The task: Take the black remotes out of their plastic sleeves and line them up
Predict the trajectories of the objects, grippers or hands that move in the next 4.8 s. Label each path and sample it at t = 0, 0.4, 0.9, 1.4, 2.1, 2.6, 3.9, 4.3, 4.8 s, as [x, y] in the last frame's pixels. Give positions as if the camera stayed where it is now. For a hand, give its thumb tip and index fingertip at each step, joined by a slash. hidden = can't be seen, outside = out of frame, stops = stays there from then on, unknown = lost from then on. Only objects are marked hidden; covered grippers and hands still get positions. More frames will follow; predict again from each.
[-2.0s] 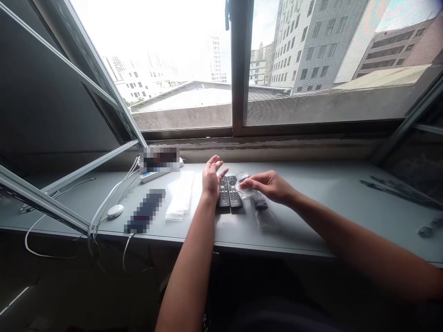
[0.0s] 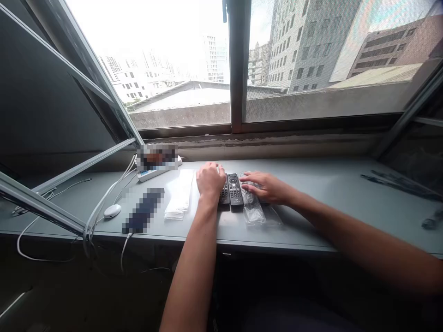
empty clear plastic sleeve: [180, 193] [180, 193] [180, 193] [180, 193] [180, 193] [179, 193] [223, 161] [222, 161] [216, 162]
left hand: [220, 166]/[219, 167] [201, 176]/[199, 179] [196, 174]/[193, 171] [193, 179]/[193, 169] [194, 179]/[193, 171] [192, 176]/[196, 168] [215, 160]/[211, 153] [231, 157]/[242, 161] [224, 159]/[226, 159]
right hand: [243, 188]/[237, 182] [247, 183]/[242, 179] [246, 181]/[241, 170] [246, 183]/[241, 174] [246, 181]/[242, 175] [247, 181]/[243, 175] [250, 176]/[243, 170] [252, 175]/[245, 178] [251, 175]/[242, 166]

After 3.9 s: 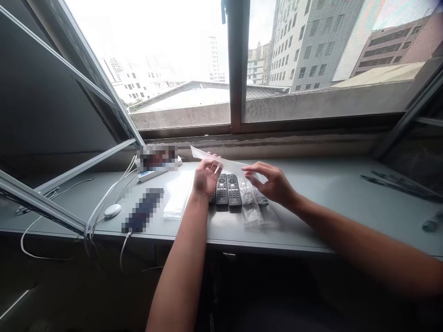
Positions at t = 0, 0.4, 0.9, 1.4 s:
left hand: [213, 161]/[210, 154] [229, 158]/[240, 162] [223, 160]/[225, 160] [227, 162]/[230, 161]
right hand: [248, 177]/[241, 171] [250, 176]/[243, 179] [249, 176]/[240, 167] [247, 179]/[238, 167]

